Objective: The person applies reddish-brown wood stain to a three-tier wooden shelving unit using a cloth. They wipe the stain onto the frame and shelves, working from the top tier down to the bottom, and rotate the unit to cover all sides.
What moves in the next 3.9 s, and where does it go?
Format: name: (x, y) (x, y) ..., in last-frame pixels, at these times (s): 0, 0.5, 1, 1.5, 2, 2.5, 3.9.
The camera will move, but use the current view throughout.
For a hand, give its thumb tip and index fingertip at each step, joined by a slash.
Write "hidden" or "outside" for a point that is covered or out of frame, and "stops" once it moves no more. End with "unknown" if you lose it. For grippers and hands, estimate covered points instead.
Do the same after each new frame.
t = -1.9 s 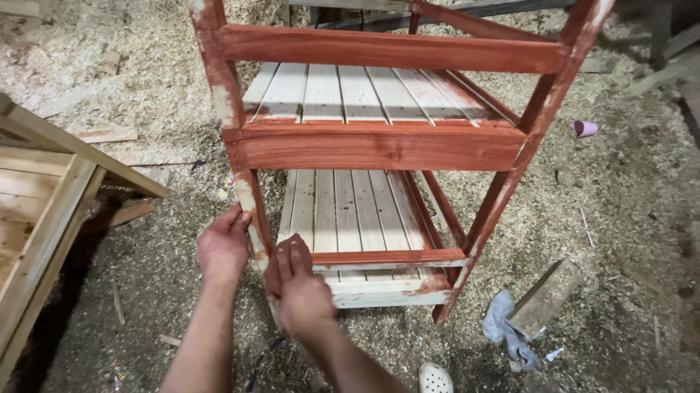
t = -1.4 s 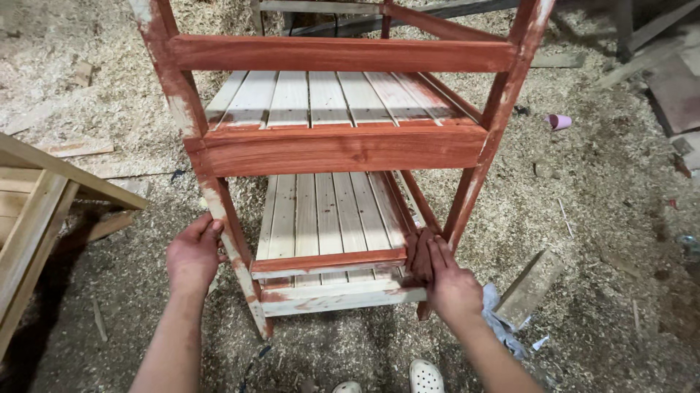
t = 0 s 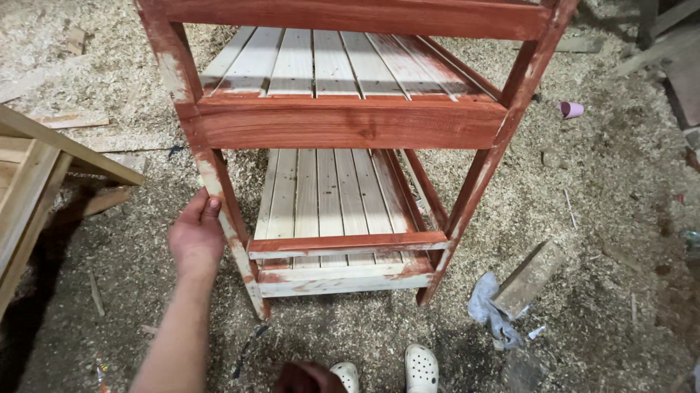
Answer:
reddish-brown stained cloth: (300, 380) (296, 329) (280, 339) (274, 299) (227, 223) (320, 204) (419, 212)
left hand: (216, 198)/(208, 187) (270, 309)/(285, 291) (249, 327)/(279, 304) (253, 301)/(254, 279) (247, 228)/(230, 219) (347, 192)/(334, 200) (422, 223)/(434, 221)
right hand: (283, 376)/(284, 351) (302, 361)/(294, 309) (309, 338)/(291, 309) (375, 283)/(375, 262) (361, 248)/(367, 229) (363, 230)/(366, 211) (371, 243)/(385, 211)

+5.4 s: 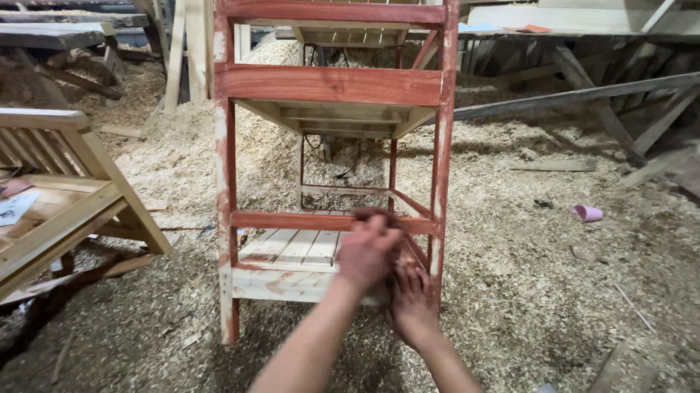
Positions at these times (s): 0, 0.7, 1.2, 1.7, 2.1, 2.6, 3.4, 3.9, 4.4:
reddish-brown stained cloth: (377, 235) (241, 270) (371, 256) (412, 262) (336, 266) (338, 266) (252, 266) (282, 259) (312, 262)
left hand: (394, 243)/(396, 235) (245, 235)/(239, 231) (383, 277)/(380, 259) (438, 283)/(431, 267) (353, 275)/(356, 268) (359, 264)/(358, 266) (276, 261)/(272, 252) (299, 254)/(304, 248) (341, 260)/(336, 261)
right hand: (372, 302)/(384, 259) (375, 299)/(386, 260) (425, 287)/(469, 250) (433, 288)/(484, 256) (424, 287)/(480, 259) (425, 284)/(485, 260) (421, 283)/(466, 259) (386, 284)/(395, 279) (389, 289)/(400, 293)

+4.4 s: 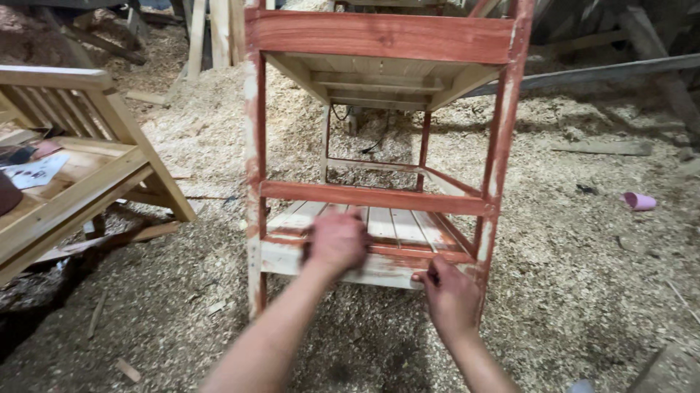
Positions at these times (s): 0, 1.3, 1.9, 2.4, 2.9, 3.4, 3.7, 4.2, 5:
reddish-brown stained cloth: (339, 238) (328, 242) (333, 243) (339, 239) (277, 233) (310, 239) (425, 255) (307, 246) (263, 236)
left hand: (370, 238)/(364, 238) (352, 239)/(344, 233) (346, 228)/(340, 229) (360, 223)/(363, 228) (304, 223)/(294, 226) (340, 243)/(327, 242) (446, 254)/(441, 248) (340, 241)/(337, 243) (290, 220)/(282, 208)
right hand: (420, 270)/(431, 275) (417, 268)/(438, 268) (414, 264)/(433, 267) (421, 261)/(431, 262) (419, 267)/(434, 271) (416, 273)/(433, 279) (431, 265)/(443, 259) (420, 264)/(438, 266) (416, 264)/(436, 260)

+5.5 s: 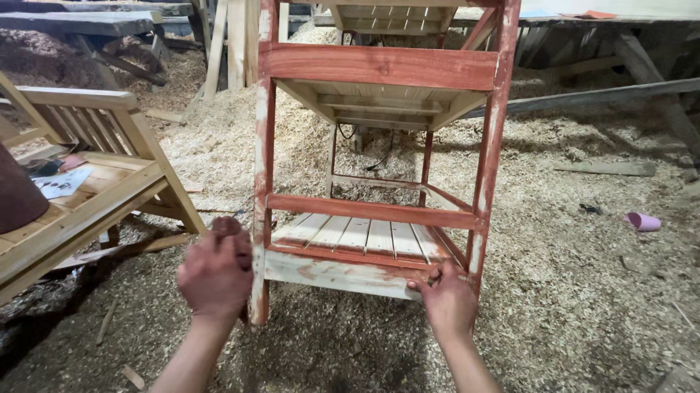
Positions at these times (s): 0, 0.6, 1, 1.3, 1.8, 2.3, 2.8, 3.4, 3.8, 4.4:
reddish-brown stained cloth: (227, 249) (270, 248) (305, 258) (457, 265) (293, 244) (324, 246) (388, 252) (197, 267) (266, 267) (256, 269)
left hand: (242, 243)/(228, 252) (289, 243)/(270, 222) (335, 236)/(304, 242) (486, 260)/(463, 261) (311, 227)/(293, 225) (345, 232)/(321, 243) (407, 245)/(402, 254) (207, 229)/(196, 248) (282, 242)/(263, 242) (252, 237)/(243, 237)
right hand: (415, 278)/(431, 281) (415, 279)/(435, 281) (462, 288)/(508, 281) (474, 283)/(508, 279) (464, 285)/(508, 286) (465, 287)/(494, 284) (466, 287)/(505, 286) (466, 283)/(502, 284) (465, 285)/(496, 284) (462, 271)/(486, 282)

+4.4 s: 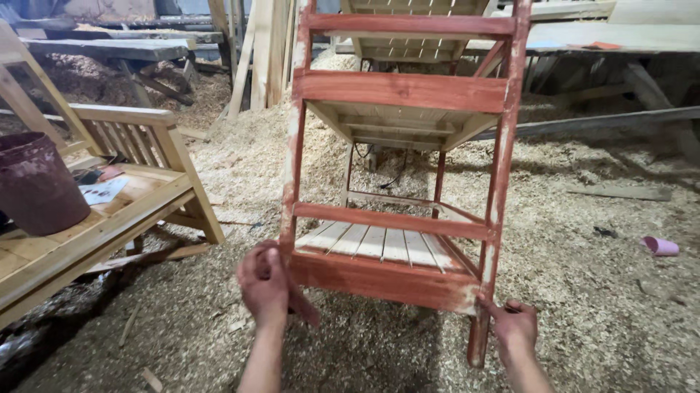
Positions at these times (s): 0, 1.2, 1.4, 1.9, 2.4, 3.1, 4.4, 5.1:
reddish-brown stained cloth: (278, 275) (300, 265) (298, 264) (443, 287) (463, 285) (356, 272) (341, 288) (378, 289)
left hand: (276, 244)/(266, 245) (321, 244)/(308, 235) (315, 240)/(298, 248) (472, 274)/(447, 264) (480, 282)/(472, 269) (372, 270)/(367, 260) (365, 278)/(363, 269) (409, 282)/(397, 276)
right hand: (475, 286)/(499, 298) (470, 300)/(511, 305) (473, 304)/(511, 301) (476, 298)/(492, 295) (493, 307)/(504, 297) (484, 301)/(523, 307) (477, 295)/(502, 297) (470, 290)/(498, 295)

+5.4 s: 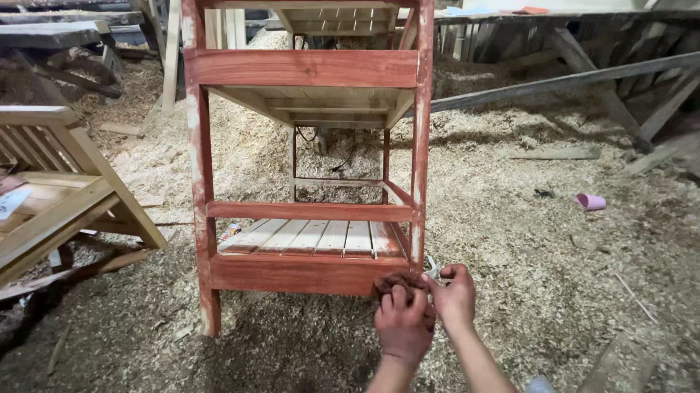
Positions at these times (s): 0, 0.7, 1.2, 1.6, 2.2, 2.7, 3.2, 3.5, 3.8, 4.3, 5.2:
reddish-brown stained cloth: (401, 290) (209, 292) (371, 277) (323, 271) (163, 305) (154, 324) (204, 214) (209, 289) (224, 366) (187, 322) (211, 257)
left hand: (432, 300)/(424, 286) (205, 256)/(189, 257) (399, 268)/(397, 269) (349, 276)/(338, 254) (167, 271)/(133, 271) (157, 277)/(137, 275) (226, 203)/(213, 188) (234, 285)/(223, 263) (246, 339)/(235, 319) (206, 308)/(196, 294) (234, 258)/(225, 231)
right hand: (419, 265)/(444, 262) (422, 265)/(445, 266) (426, 261)/(442, 263) (464, 262)/(463, 269) (448, 275)/(449, 282) (412, 292)/(413, 296) (309, 307)/(306, 286) (313, 301)/(316, 267) (317, 303)/(318, 268) (317, 309)/(324, 278) (297, 259)/(285, 239)

